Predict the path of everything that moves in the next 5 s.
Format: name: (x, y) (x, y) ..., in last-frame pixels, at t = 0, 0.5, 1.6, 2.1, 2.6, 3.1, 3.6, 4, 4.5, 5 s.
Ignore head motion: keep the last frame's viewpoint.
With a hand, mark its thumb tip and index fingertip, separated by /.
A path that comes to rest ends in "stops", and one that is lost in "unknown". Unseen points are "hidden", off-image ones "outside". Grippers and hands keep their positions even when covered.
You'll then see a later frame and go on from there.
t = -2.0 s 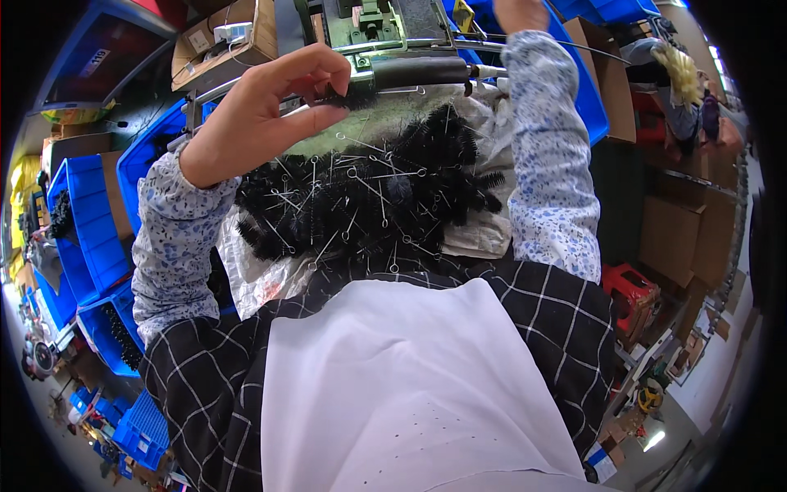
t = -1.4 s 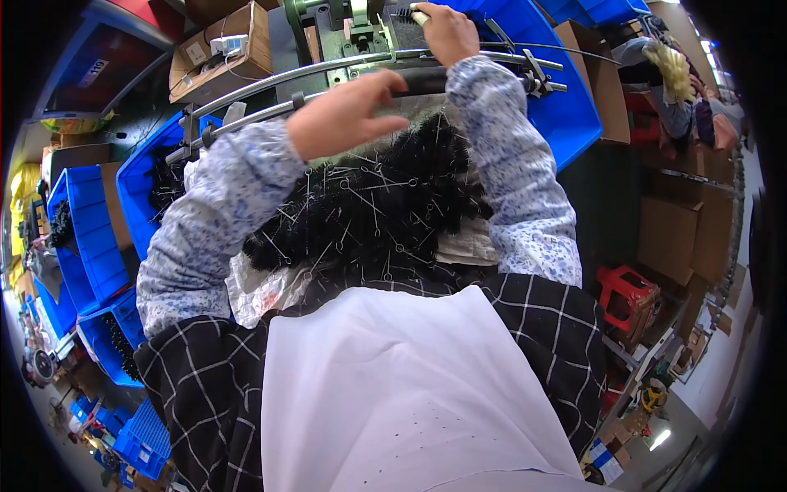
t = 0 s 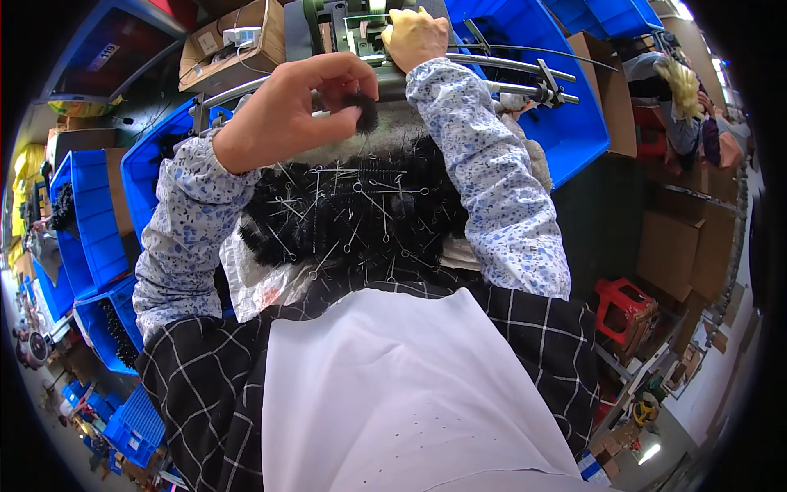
black bristle wire brush: (371, 17) (423, 15) hidden hidden hidden hidden hidden hidden hidden hidden
black bristle wire brush: (363, 113) (380, 98) (399, 18) (406, 14) (370, 17) (411, 15) hidden hidden hidden hidden
black bristle wire brush: hidden hidden hidden (383, 182) (343, 138) (350, 99) (392, 74) (407, 19) (399, 18) (400, 18)
black bristle wire brush: hidden hidden hidden hidden hidden hidden hidden hidden (366, 172) (355, 155)
sliding machine carriage with black padded grip: (369, 90) (426, 86) (405, 88) (407, 88) (355, 89) (415, 87) (410, 92) (410, 92) (410, 92) (396, 89)
left hand: (348, 117)/(367, 96) (352, 103)/(367, 80) (371, 190)/(389, 165) (368, 199)/(385, 169) (338, 159)/(375, 129) (333, 104)/(354, 85) (378, 86)/(380, 63) (384, 177)/(387, 144) (359, 186)/(372, 169) (354, 178)/(358, 147)
right hand: (389, 25)/(394, 25) (443, 13)/(448, 17) (411, 22)/(407, 14) (420, 27)/(428, 8) (385, 33)/(393, 24) (432, 20)/(436, 22) (410, 54)/(399, 50) (422, 24)/(421, 16) (411, 19)/(407, 12) (421, 32)/(423, 16)

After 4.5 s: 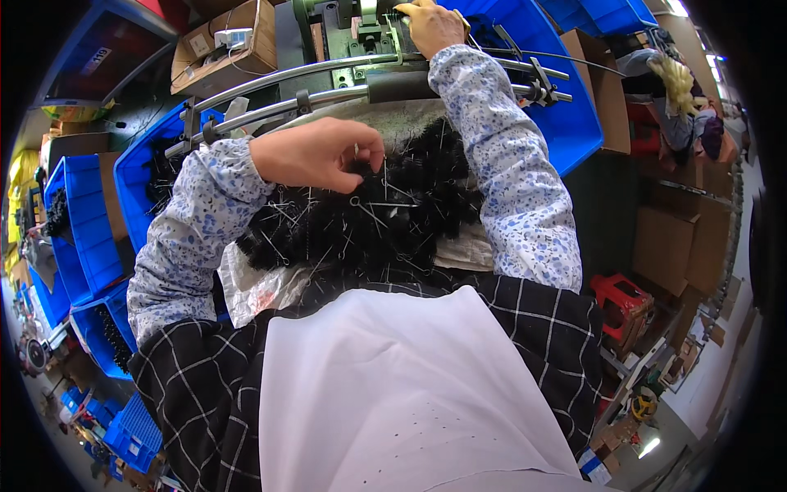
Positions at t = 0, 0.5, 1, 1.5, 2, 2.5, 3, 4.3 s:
black bristle wire brush: (363, 170) (352, 152) (340, 125) (375, 98) (403, 24) (394, 16) (397, 13) hidden
black bristle wire brush: hidden hidden hidden hidden hidden (362, 195) (351, 166) (358, 104)
sliding machine carriage with black padded grip: (405, 86) (392, 85) (386, 81) (409, 86) (409, 86) (409, 86) (403, 86) (408, 91)
left hand: (356, 183)/(369, 167) (351, 175)/(355, 144) (332, 145)/(342, 109) (357, 103)/(371, 77) (356, 131)/(356, 103) (346, 214)/(365, 186) (344, 186)/(358, 152) (345, 110)/(357, 88)
right hand: (405, 16)/(402, 9) (416, 29)/(417, 13) (410, 27)/(413, 8) (486, 5)/outside (414, 33)/(407, 15) (410, 14)/(409, 16) (402, 23)/(413, 4) (479, 4)/(479, 2)

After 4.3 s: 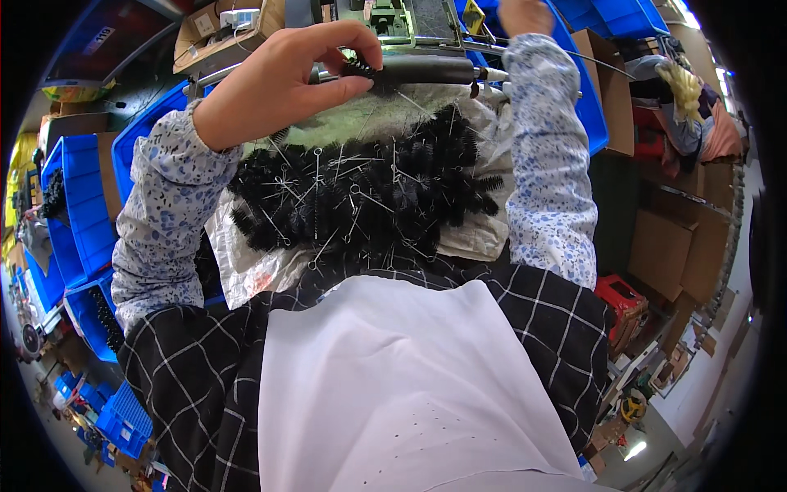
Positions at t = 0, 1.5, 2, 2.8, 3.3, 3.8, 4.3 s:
black bristle wire brush: (374, 79) outside outside hidden hidden hidden hidden
black bristle wire brush: hidden (402, 137) (405, 119) (428, 92) (426, 4) (412, 1) outside
sliding machine carriage with black padded grip: (427, 69) (420, 67) (371, 57) (445, 67) (445, 67) (445, 67) (425, 67)
left hand: (359, 84)/(373, 62) (391, 148)/(405, 129) (395, 133)/(411, 107) (406, 100)/(420, 75) (427, 106)/(438, 71) (420, 192)/(446, 171) (427, 165)/(458, 140)
right hand: outside (439, 6)/outside (399, 8)/(402, 4) outside (438, 12)/outside (429, 5)/outside (439, 9)/outside

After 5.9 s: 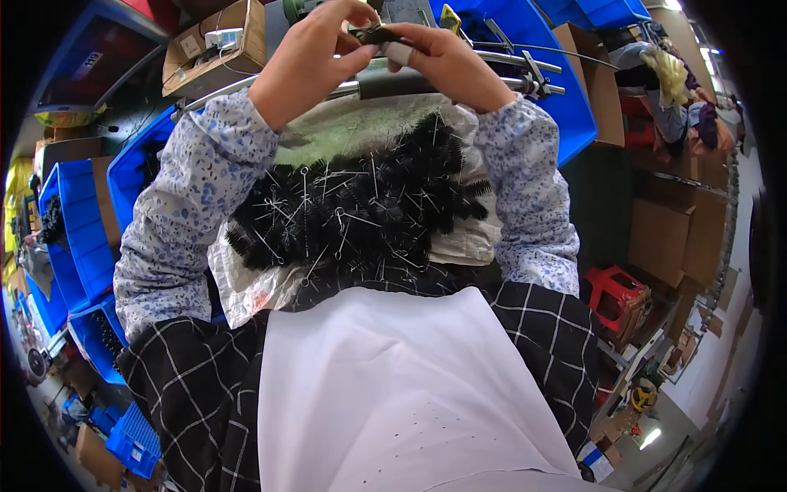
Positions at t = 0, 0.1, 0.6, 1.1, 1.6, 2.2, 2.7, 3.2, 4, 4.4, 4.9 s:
black bristle wire brush: (374, 36) (409, 11) (383, 11) (389, 9) (358, 9) hidden hidden hidden hidden hidden hidden
black bristle wire brush: hidden hidden (393, 181) (374, 140) (390, 116) (397, 118) (370, 80) (393, 12) (395, 9) (351, 9) (397, 10)
black bristle wire brush: hidden hidden hidden hidden hidden hidden hidden hidden (402, 162) (414, 148) (394, 123)
sliding machine carriage with black padded grip: (401, 82) (401, 82) (401, 82) (390, 78) (352, 65) (410, 79) (410, 79) (410, 79) (398, 78) (344, 83) (408, 77)
left hand: (374, 50)/(371, 27) (388, 98)/(391, 64) (379, 191)/(396, 172) (378, 156)/(390, 135) (389, 135)/(402, 115) (378, 116)/(389, 99) (368, 80)/(372, 56) (389, 177)/(410, 158) (392, 178)/(408, 162) (405, 163)/(423, 145) (376, 121)/(399, 109)
right hand: (392, 48)/(380, 31) (411, 24)/(409, 10) (398, 14)/(392, 3) (409, 24)/(416, 4) (379, 20)/(383, 12) (459, 4)/(457, 1) (385, 79)/(372, 71) (414, 16)/(403, 7) (412, 24)/(418, 6) (368, 22)/(377, 16) (422, 9)/(427, 6)

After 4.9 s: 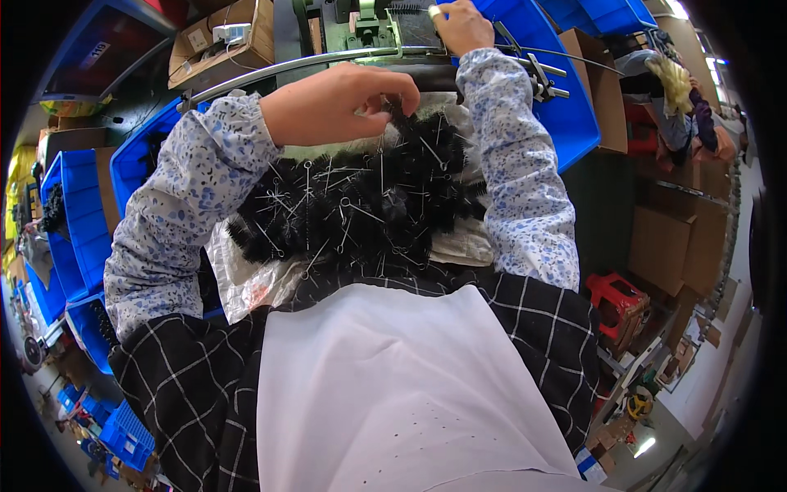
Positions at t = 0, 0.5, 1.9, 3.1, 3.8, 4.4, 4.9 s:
black bristle wire brush: (402, 122) (420, 80) (408, 8) hidden hidden hidden hidden
black bristle wire brush: hidden hidden (397, 158) (415, 92) (405, 12) (400, 11) (410, 10)
black bristle wire brush: hidden hidden hidden hidden hidden (408, 159) (397, 125)
left hand: (384, 118)/(409, 108) (395, 82)/(402, 67) (383, 156)/(387, 149) (389, 89)/(400, 75) (396, 186)/(413, 160) (401, 171)/(419, 154) (393, 140)/(410, 125)
right hand: (435, 11)/(440, 8) (444, 40)/(435, 34) (428, 23)/(438, 4) (488, 5)/outside (420, 16)/(415, 8) (418, 15)/(411, 6) (426, 26)/(435, 5)

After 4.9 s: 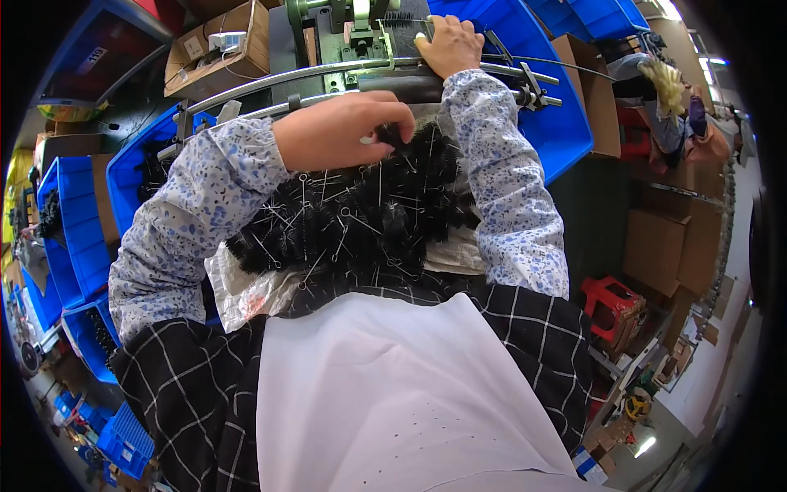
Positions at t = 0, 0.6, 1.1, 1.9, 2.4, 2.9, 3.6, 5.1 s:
black bristle wire brush: (401, 20) (364, 18) (406, 21) hidden hidden hidden hidden hidden
black bristle wire brush: (390, 137) (390, 123) (397, 117) (392, 23) (385, 18) (360, 19) (406, 18) hidden
black bristle wire brush: hidden hidden hidden hidden hidden (410, 220) (400, 184) (398, 20)
sliding machine carriage with black padded grip: (401, 89) (355, 78) (411, 85) (394, 91) (394, 91) (353, 92) (410, 87) (403, 88)
left hand: (386, 152)/(402, 136) (382, 132)/(399, 121) (379, 121)/(393, 101) (383, 238)/(393, 227) (381, 238)/(404, 221) (387, 250)/(391, 206) (401, 208)/(404, 172) (396, 198)/(409, 174)
right hand: (417, 36)/(425, 14) (384, 32)/(391, 20) (434, 20)/(433, 20) (410, 28)/(403, 15) (399, 20)/(400, 11) (378, 33)/(385, 25) (438, 21)/(437, 16) (417, 26)/(411, 16)

